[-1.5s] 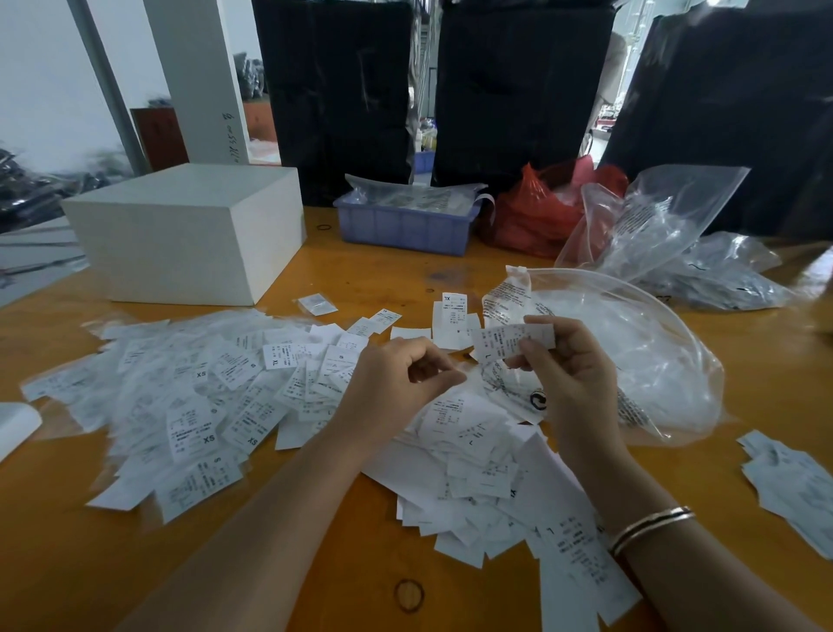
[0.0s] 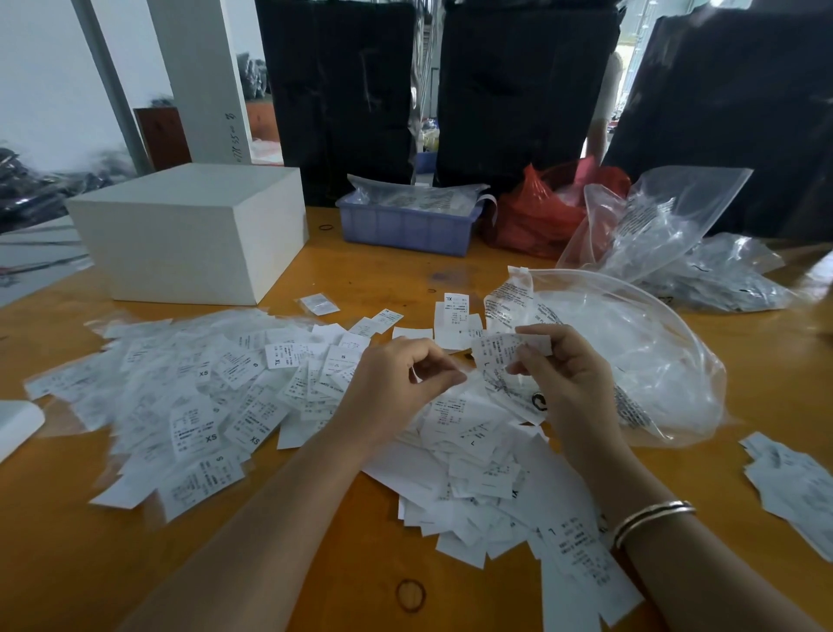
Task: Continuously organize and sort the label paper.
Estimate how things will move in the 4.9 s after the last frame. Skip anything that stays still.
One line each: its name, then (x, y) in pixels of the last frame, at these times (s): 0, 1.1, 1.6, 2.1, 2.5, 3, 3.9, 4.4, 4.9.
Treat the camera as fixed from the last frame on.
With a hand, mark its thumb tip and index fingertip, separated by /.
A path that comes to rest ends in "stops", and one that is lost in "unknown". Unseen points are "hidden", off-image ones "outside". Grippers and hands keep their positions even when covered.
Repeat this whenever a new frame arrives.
white printed label: (512, 348) (488, 355) (505, 349) (502, 346) (490, 355) (495, 353) (495, 357) (473, 377) (463, 391)
small clear plastic sleeve: (458, 371) (455, 367) (462, 368) (463, 368) (456, 366) (459, 366) (458, 369) (458, 383) (457, 394)
left hand: (466, 372)/(460, 363) (459, 355)/(465, 357) (468, 367)/(465, 362) (470, 366)/(460, 358) (464, 364)/(455, 356) (466, 360)/(455, 354) (466, 364)/(465, 358) (478, 376)/(476, 376) (477, 377)/(487, 363)
right hand: (521, 349)/(516, 336) (491, 362)/(489, 355) (502, 354)/(507, 353) (500, 352)/(504, 352) (489, 362)/(494, 357) (496, 356)/(500, 355) (492, 364)/(491, 358) (480, 383)/(462, 354) (460, 385)/(467, 315)

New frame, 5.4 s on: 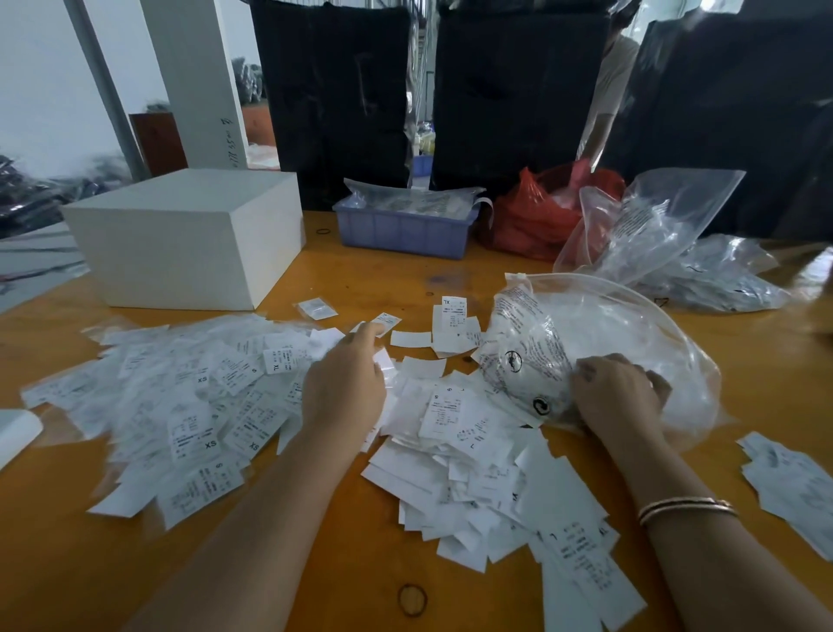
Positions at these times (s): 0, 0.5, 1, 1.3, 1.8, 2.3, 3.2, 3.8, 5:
small clear plastic sleeve: hidden hidden hidden (462, 379) (421, 378) (421, 379) (442, 361) (442, 366) (450, 363)
left hand: (375, 352)/(376, 312) (438, 361)/(448, 352) (446, 363)/(454, 352) (476, 372)/(481, 360) (438, 338)/(432, 334) (436, 347)/(431, 338) (444, 357)/(446, 331) (452, 369)/(460, 341) (452, 362)/(457, 339)
right hand: (585, 370)/(573, 369) (589, 333)/(593, 335) (570, 338)/(570, 334) (464, 378)/(468, 364) (441, 417)/(432, 396) (467, 375)/(474, 395) (507, 344)/(505, 347) (499, 358)/(500, 354) (500, 351)/(502, 346)

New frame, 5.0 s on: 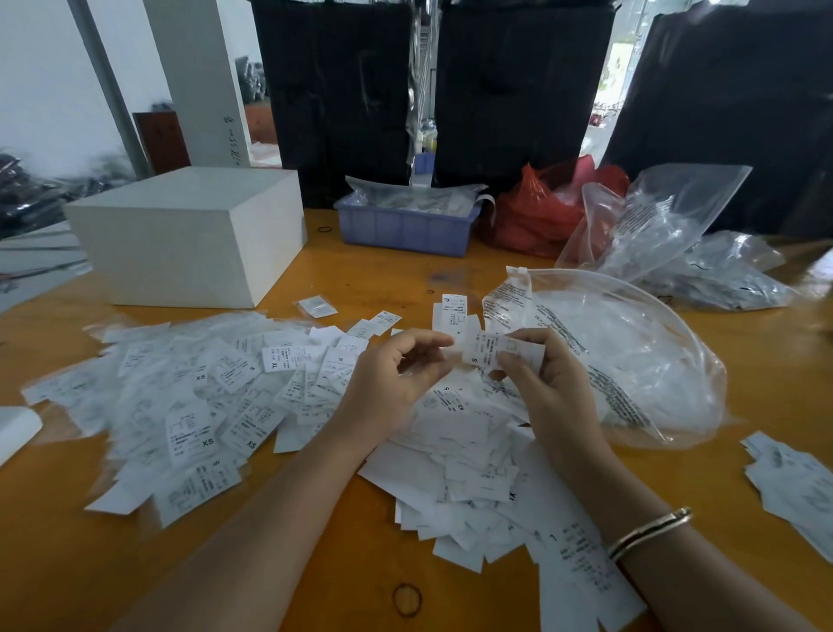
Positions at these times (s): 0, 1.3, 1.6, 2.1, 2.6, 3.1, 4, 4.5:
white printed label: (506, 353) (517, 345) (515, 346) (500, 366) (501, 366) (497, 369) (517, 354) (502, 360)
left hand: (451, 360)/(456, 337) (445, 344)/(461, 337) (445, 344)/(462, 337) (444, 348)/(455, 336) (452, 353)/(456, 334) (454, 361)/(459, 351) (451, 349)/(458, 350) (455, 352)/(458, 352)

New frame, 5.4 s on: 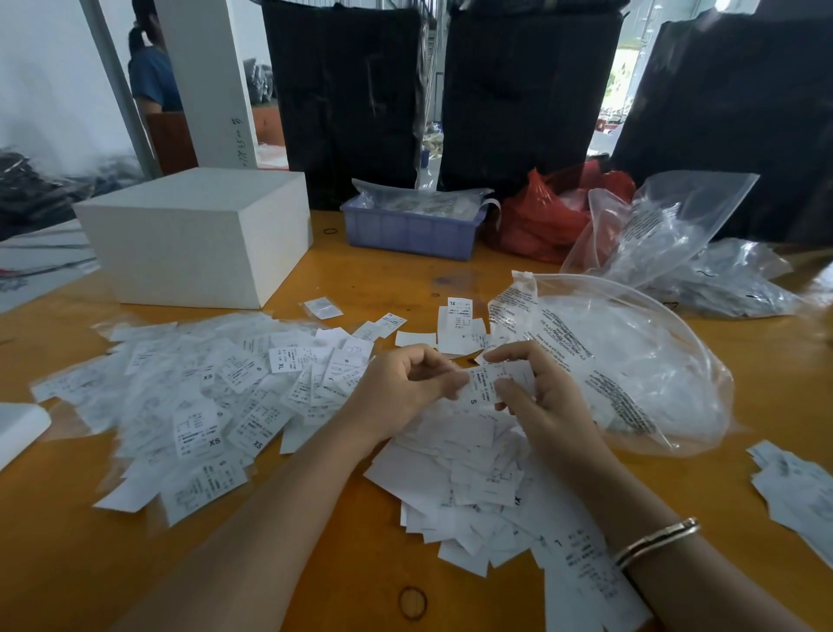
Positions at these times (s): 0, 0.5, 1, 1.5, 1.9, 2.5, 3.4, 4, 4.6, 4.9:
white printed label: (496, 383) (493, 389) (461, 387) (452, 395) (356, 341) hidden hidden hidden hidden hidden
small clear plastic sleeve: (456, 390) (451, 390) (449, 391) (447, 397) (356, 341) hidden hidden hidden hidden hidden
small clear plastic sleeve: hidden hidden hidden hidden hidden hidden hidden (492, 351) (481, 362) (432, 365)
left hand: (473, 371)/(462, 371) (464, 367)/(465, 377) (470, 365)/(464, 366) (472, 388)/(482, 377) (354, 331)/(355, 314) (457, 383)/(463, 365) (450, 380)/(458, 373) (444, 347)/(455, 338) (466, 357)/(458, 335) (432, 347)/(439, 329)
right hand: (492, 377)/(483, 359) (491, 381)/(479, 369) (461, 381)/(464, 325) (470, 412)/(461, 333) (506, 365)/(504, 320) (535, 366)/(524, 342) (588, 358)/(571, 342) (517, 355)/(514, 327) (526, 351)/(513, 337) (619, 343)/(636, 318)

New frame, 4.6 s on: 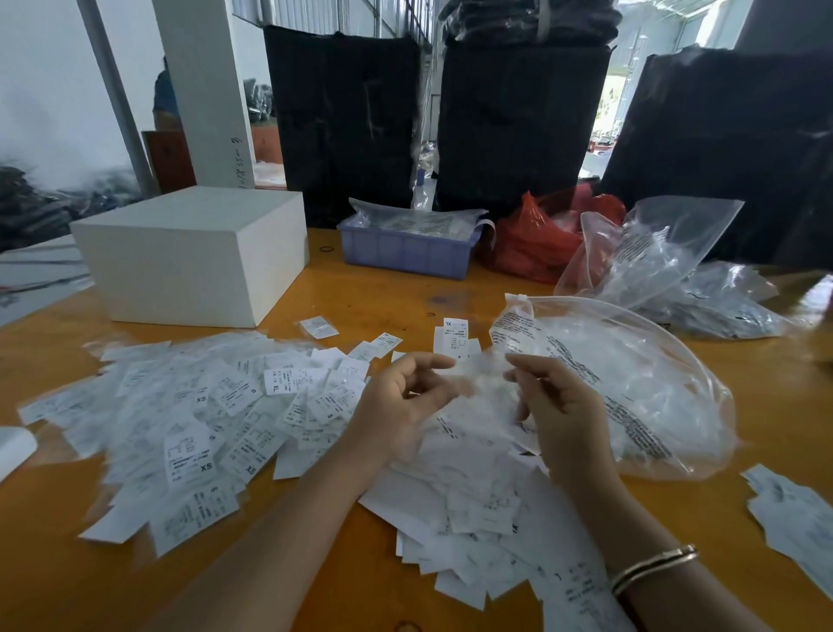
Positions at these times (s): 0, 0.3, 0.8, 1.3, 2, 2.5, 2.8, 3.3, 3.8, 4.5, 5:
white printed label: hidden hidden hidden hidden (495, 373) (496, 380) (513, 370) (505, 370) (497, 374) (499, 372) (472, 393)
small clear plastic sleeve: (476, 386) (428, 388) (419, 382) (416, 380) (441, 382) (449, 386) (453, 382) (453, 383) (448, 381) (448, 383) (449, 396)
left hand: (461, 381)/(454, 358) (428, 370)/(435, 351) (418, 363)/(417, 349) (429, 368)/(438, 369) (446, 376)/(447, 353) (457, 389)/(459, 359) (451, 381)/(456, 363) (452, 381)/(456, 366) (444, 376)/(449, 360) (451, 370)/(448, 358) (460, 383)/(457, 366)
right hand: (521, 375)/(508, 361) (613, 366)/(628, 341) (421, 463)/(421, 416) (447, 433)/(439, 443) (497, 384)/(476, 366) (491, 386)/(495, 352) (526, 369)/(540, 370) (503, 378)/(506, 377) (495, 382)/(499, 381) (498, 379)/(501, 377) (473, 398)/(470, 394)

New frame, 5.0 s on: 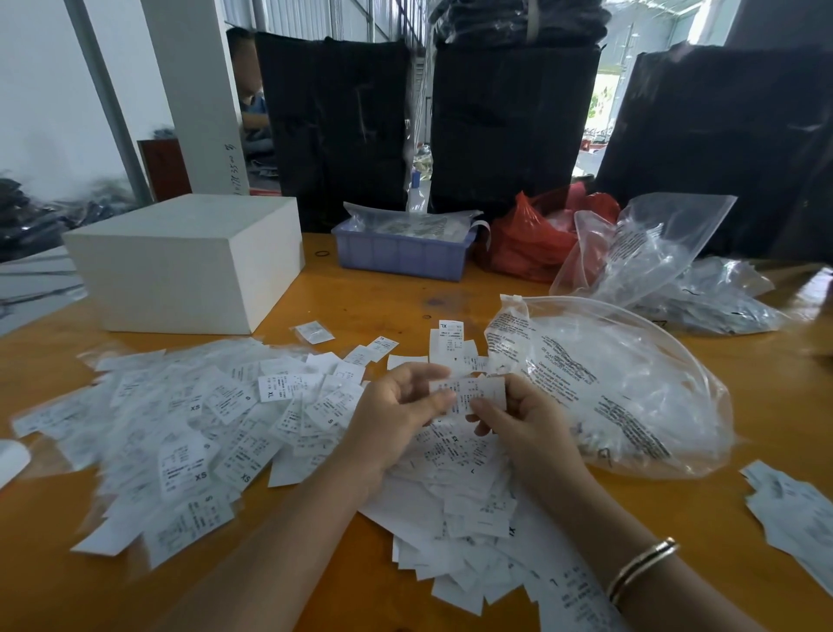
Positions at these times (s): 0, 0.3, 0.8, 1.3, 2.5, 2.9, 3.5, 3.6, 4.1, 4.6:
white printed label: (467, 395) (460, 392) (352, 375) hidden hidden hidden hidden hidden hidden hidden
small clear plastic sleeve: (444, 399) (447, 396) (351, 375) hidden hidden hidden hidden hidden hidden hidden
white printed label: hidden hidden hidden hidden (471, 400) (482, 383) (468, 388) (471, 384) (468, 396) (447, 401)
left hand: (454, 386)/(451, 368) (447, 383)/(447, 372) (359, 364)/(345, 329) (427, 404)/(447, 370) (429, 388)/(444, 368) (445, 383)/(446, 382) (453, 398)/(450, 379) (453, 394)/(454, 378) (461, 391)/(464, 383) (449, 386)/(451, 377)
right hand: (468, 401)/(465, 396) (472, 389)/(474, 345) (494, 380)/(490, 341) (447, 436)/(431, 417) (480, 395)/(470, 405) (477, 392)/(502, 345) (482, 390)/(486, 383) (486, 388)/(490, 383) (475, 391)/(461, 365) (438, 421)/(449, 357)

